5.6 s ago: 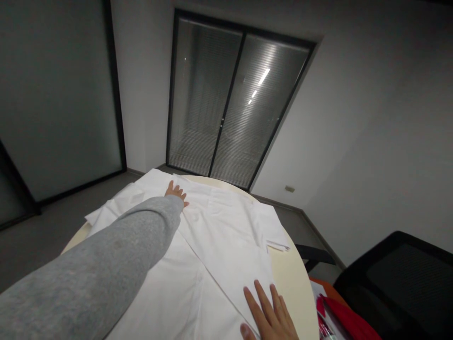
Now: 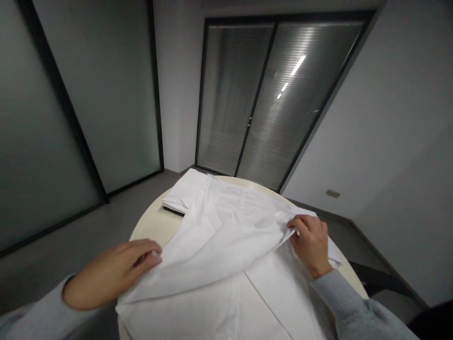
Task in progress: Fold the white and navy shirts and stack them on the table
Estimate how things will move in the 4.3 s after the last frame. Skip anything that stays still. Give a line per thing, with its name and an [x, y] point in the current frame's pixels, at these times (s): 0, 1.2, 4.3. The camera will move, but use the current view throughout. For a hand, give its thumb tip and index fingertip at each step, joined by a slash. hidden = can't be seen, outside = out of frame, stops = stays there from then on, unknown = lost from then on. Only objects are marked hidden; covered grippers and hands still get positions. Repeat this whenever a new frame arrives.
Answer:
white shirt: [230, 263] [231, 260] [227, 273]
left hand: [160, 257]/[162, 255] [183, 217]/[183, 212] [191, 316]/[193, 314]
right hand: [296, 228]/[290, 227] [299, 233]/[288, 224] outside/[273, 334]

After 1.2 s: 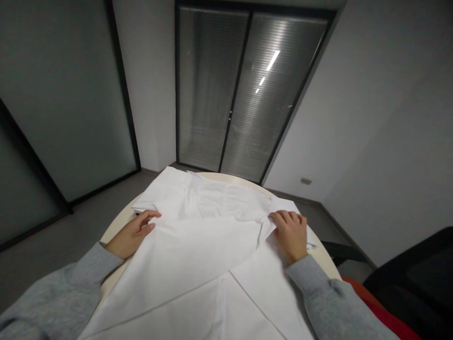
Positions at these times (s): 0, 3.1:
white shirt: [216, 260] [215, 276]
left hand: [159, 223]/[159, 217] [171, 336]/[174, 331]
right hand: [280, 224]/[270, 216] outside/[259, 334]

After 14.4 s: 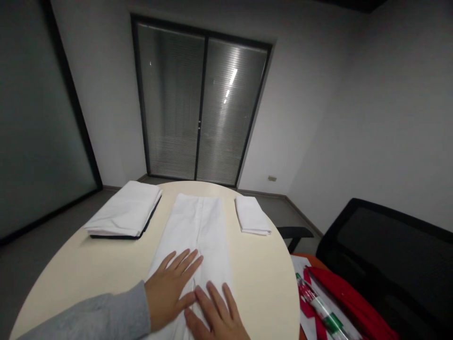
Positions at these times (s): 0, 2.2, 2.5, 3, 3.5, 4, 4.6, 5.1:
white shirt: [197, 257] [197, 257] [190, 293] [193, 284] [196, 278] [196, 273] [194, 274] [196, 268]
left hand: [198, 298]/[204, 263] outside outside [147, 326]/[154, 298] [143, 337]/[155, 299] [151, 330]/[160, 300] [152, 309]/[162, 282] [189, 318]/[204, 285]
right hand: [203, 320]/[190, 306] outside outside [224, 333]/[222, 339] [233, 303]/[241, 277] [230, 299]/[224, 279] [227, 306]/[226, 281] [195, 325]/[192, 279]

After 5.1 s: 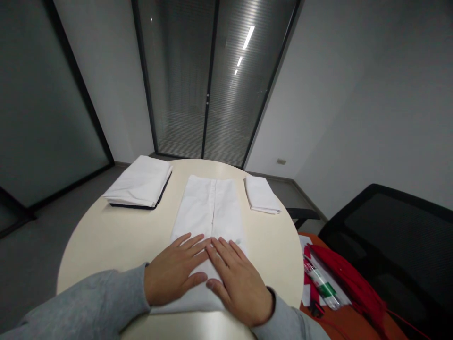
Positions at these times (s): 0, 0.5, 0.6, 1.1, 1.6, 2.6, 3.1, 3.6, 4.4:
white shirt: [208, 238] [208, 239] [207, 245] [206, 246] [207, 242] [205, 242] [202, 252] [202, 253] [198, 258]
left hand: [204, 277]/[217, 252] [200, 247]/[206, 240] [196, 224]/[200, 224] [192, 188]/[190, 176] unknown
right hand: [210, 282]/[206, 247] [210, 291]/[208, 250] [207, 300]/[206, 255] [232, 196]/[232, 192] [230, 193]/[234, 187] [247, 241]/[236, 233] [245, 256]/[235, 252] [234, 236]/[228, 232] [214, 218]/[212, 215]

